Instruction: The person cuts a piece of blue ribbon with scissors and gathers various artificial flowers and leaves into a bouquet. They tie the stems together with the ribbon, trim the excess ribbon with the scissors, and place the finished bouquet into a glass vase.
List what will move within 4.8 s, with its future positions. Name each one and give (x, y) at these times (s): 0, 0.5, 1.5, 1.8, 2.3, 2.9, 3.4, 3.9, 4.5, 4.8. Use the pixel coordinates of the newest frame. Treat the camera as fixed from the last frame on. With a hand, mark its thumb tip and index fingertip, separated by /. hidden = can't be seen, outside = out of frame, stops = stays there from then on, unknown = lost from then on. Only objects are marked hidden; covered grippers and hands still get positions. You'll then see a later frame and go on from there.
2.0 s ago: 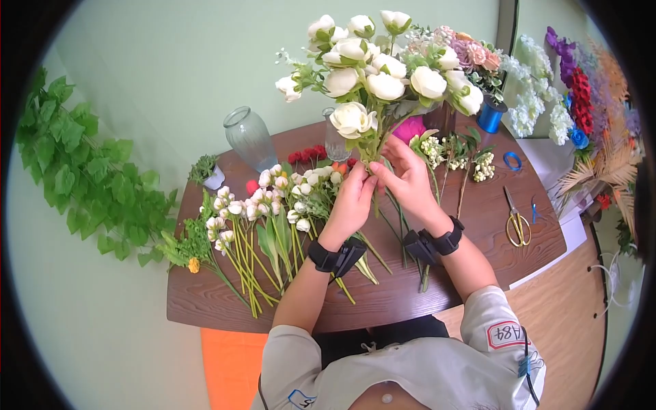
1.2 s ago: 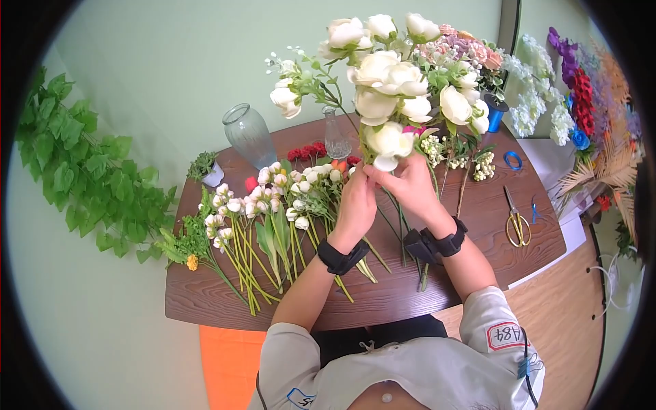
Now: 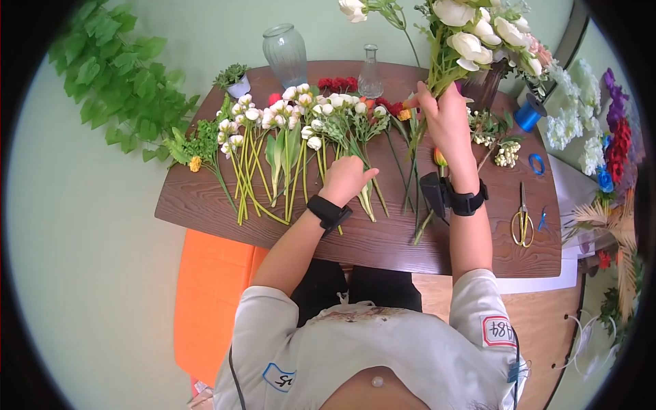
white rose bouquet: (463, 43) (470, 39) (490, 38) (467, 34) (476, 32) (488, 37) (449, 37) (442, 34) (432, 49) (398, 64)
white rose sprig with small buds: (346, 125) (346, 124) (311, 52) (372, 47) (371, 52) (286, 38) (331, 37) (363, 56) (349, 59) (322, 84)
left hand: (375, 173)/(354, 179) (368, 167)/(350, 169) (365, 120)/(362, 99) (384, 113)/(389, 106) (371, 116)/(366, 98) (373, 101)/(356, 85) (386, 113)/(375, 96) (382, 128)/(377, 113) (403, 134)/(384, 92) (388, 129)/(378, 97)
right hand: (422, 87)/(426, 84) (427, 86)/(430, 83) (437, 80)/(437, 84) (415, 88)/(422, 86) (421, 87)/(423, 85) (424, 82)/(418, 89) (394, 107)/(403, 110) (386, 114)/(409, 117) (396, 107)/(393, 94) (378, 125)/(373, 108)

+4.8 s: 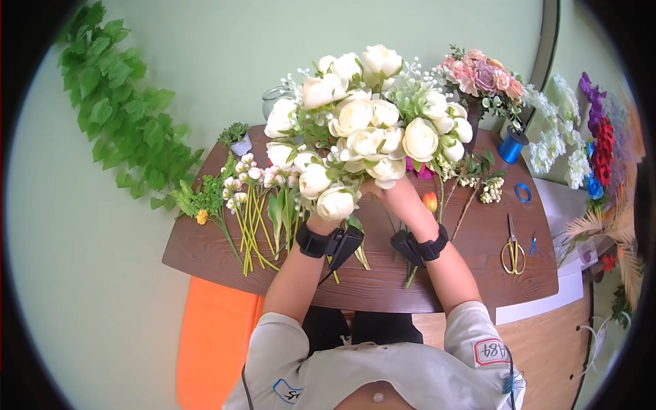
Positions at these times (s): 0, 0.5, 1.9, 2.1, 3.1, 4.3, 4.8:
white rose bouquet: (379, 128) (377, 147) (427, 119) (432, 123) (435, 110) (398, 116) (396, 114)
green fern bunch with yellow flower: (203, 198) (203, 198) (203, 198) (203, 200) (194, 111) (298, 89) (285, 99)
left hand: (373, 187)/(364, 159) (328, 184)/(349, 167) (293, 181)/(288, 158) (221, 210)/(212, 213) (246, 190)/(245, 180) (363, 185)/(364, 174) (371, 186)/(371, 177)
right hand: (364, 185)/(359, 170) (373, 194)/(372, 170) (382, 171)/(386, 178) (387, 165)/(392, 172) (382, 168)/(388, 179) (364, 169)/(370, 152) (368, 165)/(377, 147)

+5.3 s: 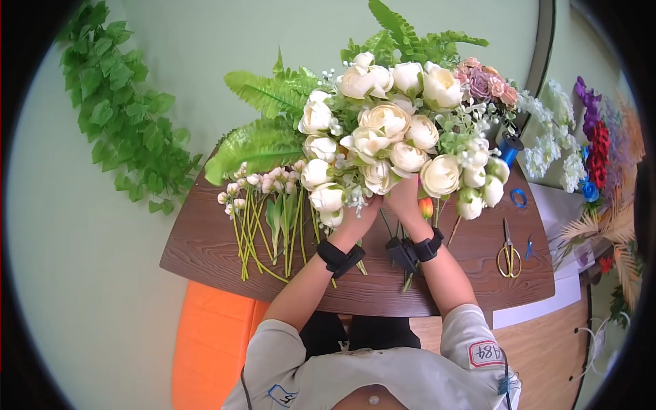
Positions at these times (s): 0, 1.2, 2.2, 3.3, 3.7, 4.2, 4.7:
white rose bouquet: (395, 135) (405, 126) (397, 124) (414, 157) (402, 140) (405, 115) (395, 105)
green fern bunch with yellow flower: (289, 111) (293, 106) (301, 100) (313, 113) (303, 104) (353, 105) (311, 103)
left hand: (378, 192)/(375, 182) (375, 191)/(380, 179) (403, 181)/(391, 162) (363, 191)/(362, 171) (383, 187)/(385, 171) (380, 185)/(378, 179) (368, 174)/(364, 189)
right hand: (375, 177)/(380, 161) (376, 174)/(373, 159) (370, 176)/(370, 169) (363, 192)/(363, 177) (364, 186)/(367, 168) (367, 201)/(386, 207) (363, 192)/(364, 198)

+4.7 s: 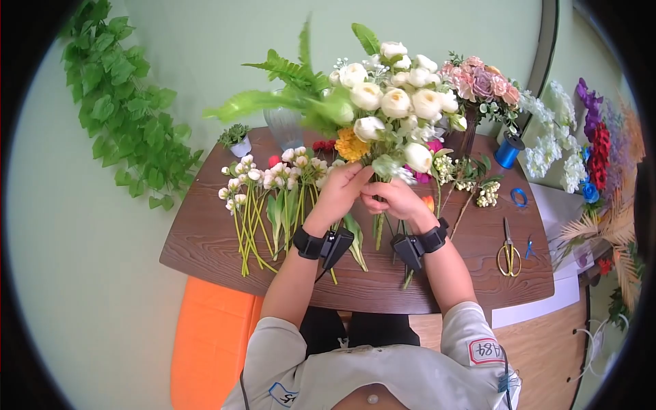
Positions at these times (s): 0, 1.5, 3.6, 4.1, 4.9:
white rose bouquet: (398, 102) (388, 110) (399, 121) (415, 92) (385, 98)
green fern bunch with yellow flower: (316, 97) (307, 96) (308, 104) (251, 105) (271, 97)
left hand: (371, 170)/(366, 185) (374, 167)/(377, 170) (347, 184)/(350, 169) (301, 147)/(307, 139) (359, 159)/(369, 166)
right hand: (365, 188)/(366, 195) (388, 161)/(389, 153) (365, 178)/(374, 170) (385, 152)/(377, 155) (368, 175)/(371, 180)

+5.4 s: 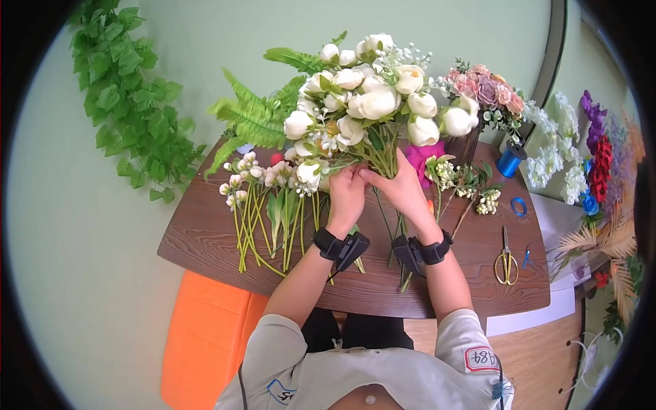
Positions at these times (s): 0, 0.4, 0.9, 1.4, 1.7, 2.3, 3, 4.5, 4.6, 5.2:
white rose bouquet: (377, 105) (382, 112) (404, 115) (392, 135) (379, 153) (379, 142) (329, 112) (351, 135) (351, 136) (353, 129)
green fern bunch with yellow flower: (272, 108) (285, 100) (318, 77) (299, 87) (284, 103) (281, 96) (239, 93) (266, 98) stops
left hand: (362, 166)/(370, 166) (367, 169)/(377, 173) (388, 183)/(383, 188) (372, 185)/(369, 167) (363, 162)/(358, 152) (381, 198)/(380, 188) (358, 179)/(356, 181) (362, 181)/(366, 177) (362, 182)/(367, 173) (368, 184)/(367, 180)
right hand: (365, 171)/(379, 151) (367, 175)/(369, 183) (368, 178)/(370, 194) (353, 196)/(357, 207) (351, 199)/(350, 200) (343, 206)/(350, 204) (371, 190)/(376, 177) (358, 196)/(363, 189) (359, 192)/(363, 184) (365, 183)/(367, 176)

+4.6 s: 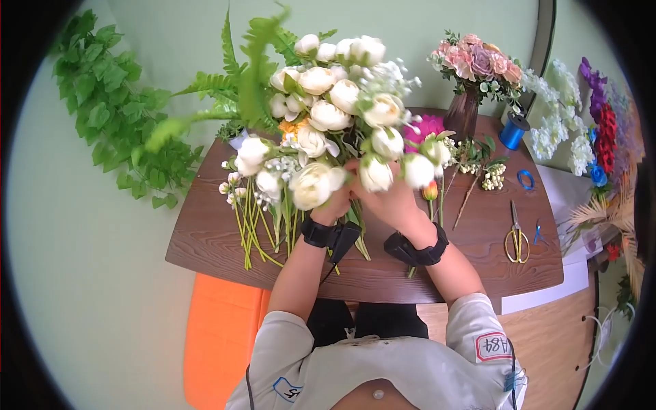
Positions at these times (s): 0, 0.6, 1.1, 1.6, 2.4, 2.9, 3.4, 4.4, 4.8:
white rose bouquet: (338, 121) (340, 114) (343, 116) (348, 114) (362, 113) (364, 116) (384, 143) (404, 114) (406, 112)
green fern bunch with yellow flower: (246, 92) (246, 92) (257, 83) (255, 91) (265, 97) (273, 97) (298, 92) (318, 55) (308, 61)
left hand: (357, 167)/(361, 158) (362, 169)/(361, 165) (366, 171)/(365, 164) (370, 173)/(367, 165) (377, 176)/(376, 172) (375, 181)/(371, 172) (378, 195)/(382, 189) (400, 185)/(398, 181) (402, 189)/(390, 176)
right hand: (352, 179)/(356, 169) (358, 169)/(359, 161) (361, 176)/(364, 160) (365, 163)/(366, 159) (374, 153)/(379, 148) (371, 156)/(374, 152) (374, 189)/(367, 172) (399, 187)/(380, 176) (388, 167)/(374, 168)

